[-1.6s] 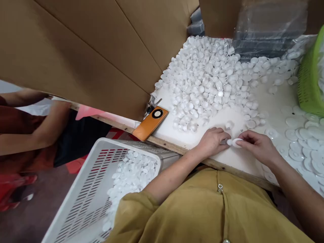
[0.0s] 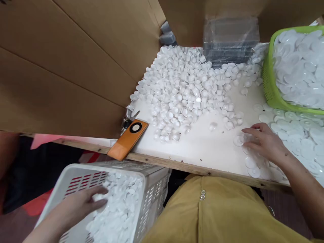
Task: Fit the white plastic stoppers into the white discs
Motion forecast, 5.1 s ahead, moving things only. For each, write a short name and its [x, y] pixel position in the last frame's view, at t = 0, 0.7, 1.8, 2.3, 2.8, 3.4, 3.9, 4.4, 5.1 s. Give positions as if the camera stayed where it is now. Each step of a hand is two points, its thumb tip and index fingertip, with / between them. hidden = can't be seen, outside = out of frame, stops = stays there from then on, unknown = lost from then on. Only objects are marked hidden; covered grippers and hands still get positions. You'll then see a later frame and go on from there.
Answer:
left hand: [108, 195]/[107, 195] [215, 133]/[214, 130] [212, 141]/[208, 138] [211, 144]/[209, 139] [210, 143]/[208, 136] [212, 145]/[208, 136] [210, 144]/[210, 138] [97, 186]/[96, 186] [195, 141]/[192, 138]
right hand: [247, 140]/[244, 132] [248, 138]/[243, 135] [207, 138]/[212, 137] [207, 138]/[213, 136] [207, 137]/[211, 135] [208, 139]/[214, 137] [208, 138]/[213, 136] [263, 133]/[264, 129] [239, 138]/[240, 138]

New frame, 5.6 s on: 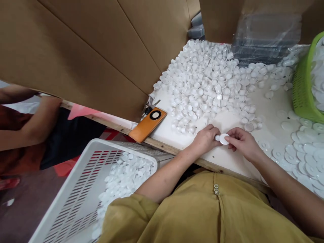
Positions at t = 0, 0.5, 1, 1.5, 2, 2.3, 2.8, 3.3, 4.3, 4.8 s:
white plastic disc: [225, 138] [215, 139] [216, 139] [215, 137] hidden hidden hidden hidden hidden hidden
white plastic disc: hidden hidden hidden hidden hidden hidden [234, 141] [220, 138] [184, 143] hidden
left hand: [222, 143]/[219, 137] [215, 144]/[217, 139] [217, 147]/[217, 139] [218, 142]/[217, 139] [126, 159]/[124, 159] [192, 134]/[189, 132] [223, 144]/[223, 138] [222, 143]/[217, 139] [182, 145]/[178, 145] [171, 134]/[171, 133]
right hand: [224, 137]/[228, 138] [213, 137]/[219, 137] [214, 137]/[221, 137] [215, 138]/[219, 136] [263, 147]/[264, 141] [273, 143]/[271, 142] [233, 140]/[235, 141] [217, 136]/[221, 136] [252, 134]/[252, 135] [286, 137]/[287, 136]

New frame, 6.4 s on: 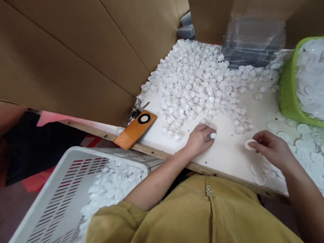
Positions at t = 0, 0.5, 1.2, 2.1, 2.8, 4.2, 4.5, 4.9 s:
white plastic disc: [251, 144] [212, 137] [211, 135] hidden hidden hidden hidden hidden
left hand: [212, 139]/[215, 133] [213, 139]/[213, 127] [214, 141]/[213, 126] [99, 174]/[97, 176] [204, 132]/[206, 128] [210, 141]/[207, 136] stops
right hand: [248, 142]/[253, 142] [210, 135]/[216, 135] [208, 135]/[217, 134] [271, 136]/[274, 133] [265, 136]/[265, 134] [208, 138]/[213, 134] [206, 136]/[213, 136] [205, 136]/[212, 136]

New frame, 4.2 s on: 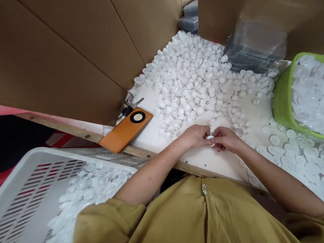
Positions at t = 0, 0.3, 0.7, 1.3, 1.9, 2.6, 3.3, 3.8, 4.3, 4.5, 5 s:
white plastic disc: hidden hidden hidden hidden [244, 142] [210, 139] [209, 140] [208, 138] hidden hidden hidden
white plastic disc: hidden hidden hidden hidden hidden hidden hidden hidden hidden [260, 128] [238, 131]
right hand: [210, 141]/[215, 136] [208, 139]/[215, 138] [207, 139]/[214, 138] [249, 146]/[250, 142] [245, 145]/[242, 144] [208, 137]/[213, 138] [206, 138]/[212, 139] [207, 139]/[211, 135] [266, 129]/[269, 129] [256, 129]/[262, 127] [239, 131]/[239, 128]

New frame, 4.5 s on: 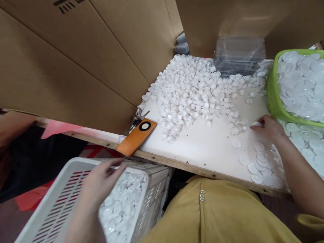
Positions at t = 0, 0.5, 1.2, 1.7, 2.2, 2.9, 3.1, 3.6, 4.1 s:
white plastic disc: [256, 125] [232, 129] [206, 148] [205, 151] [204, 148] hidden hidden hidden hidden
white plastic disc: hidden hidden hidden hidden hidden hidden hidden [238, 147] [217, 148]
left hand: [128, 164]/[125, 163] [209, 143]/[212, 136] [210, 154]/[204, 151] [206, 156]/[206, 149] [206, 156]/[205, 146] unknown
right hand: [252, 126]/[258, 123] [232, 129]/[233, 127] [204, 147]/[209, 147] [202, 150]/[209, 149] [204, 150]/[207, 147] [257, 146]/[258, 142] [258, 141]/[256, 141] [239, 146]/[237, 143] [216, 147]/[220, 148]

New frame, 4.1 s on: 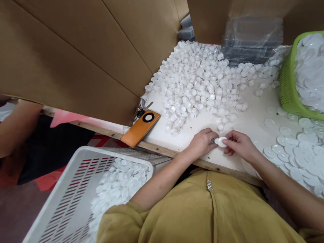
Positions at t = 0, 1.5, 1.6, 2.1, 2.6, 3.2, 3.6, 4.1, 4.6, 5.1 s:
white plastic disc: hidden [255, 145] [256, 145] [233, 130] [223, 139] [221, 138] [208, 145] hidden hidden hidden
white plastic disc: hidden hidden hidden hidden hidden hidden hidden hidden [233, 132] [217, 135]
right hand: [221, 140]/[225, 141] [255, 147]/[259, 145] [255, 144]/[259, 143] [232, 130]/[234, 129] [221, 137]/[226, 136] [220, 139]/[224, 136] [228, 134]/[232, 136] [267, 120]/[262, 120] [232, 132]/[234, 132] [215, 135]/[220, 131]

